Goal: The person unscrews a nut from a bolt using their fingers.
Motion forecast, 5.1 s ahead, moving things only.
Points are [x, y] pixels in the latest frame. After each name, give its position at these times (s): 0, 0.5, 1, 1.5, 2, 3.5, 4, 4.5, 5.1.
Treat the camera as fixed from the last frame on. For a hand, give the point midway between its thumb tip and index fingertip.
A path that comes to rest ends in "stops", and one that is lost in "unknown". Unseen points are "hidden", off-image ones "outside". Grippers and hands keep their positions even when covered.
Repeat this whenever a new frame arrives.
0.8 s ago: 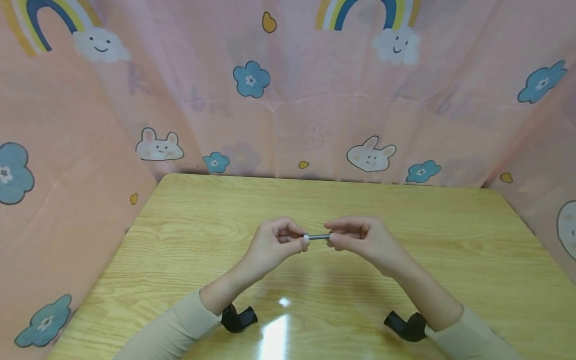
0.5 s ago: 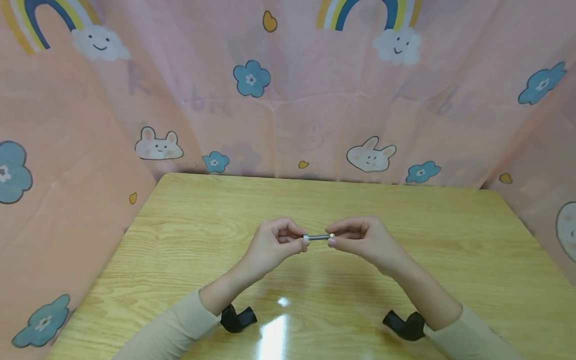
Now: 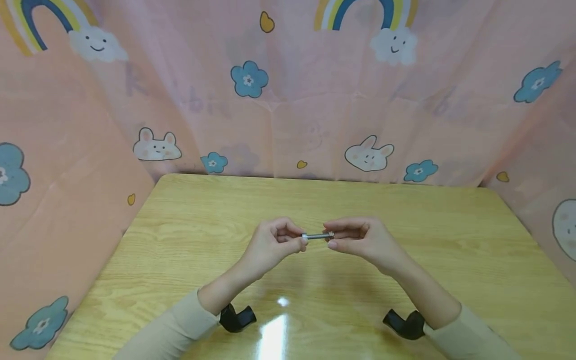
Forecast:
silver hex nut: [331, 235] [331, 235] [331, 236] [332, 239] [332, 239] [334, 236] [336, 239] [338, 241] [344, 236]
right hand: [335, 235] [334, 237] [334, 233] [337, 239] [336, 240] [337, 238] [339, 241] [341, 243] [347, 236]

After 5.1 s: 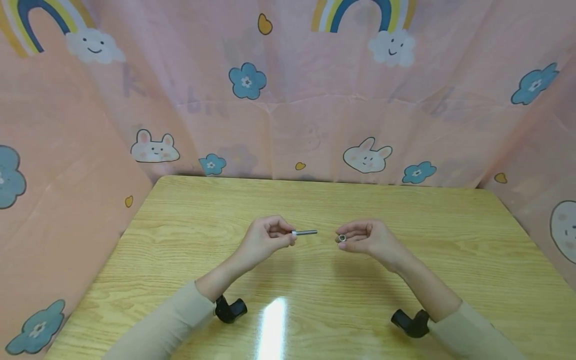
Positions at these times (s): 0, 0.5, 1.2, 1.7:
silver metal bolt: [304, 233] [307, 235] [311, 244] [311, 248]
silver hex nut: [342, 238] [344, 235] [338, 241] [335, 247]
left hand: [304, 235] [307, 236] [312, 244] [314, 247]

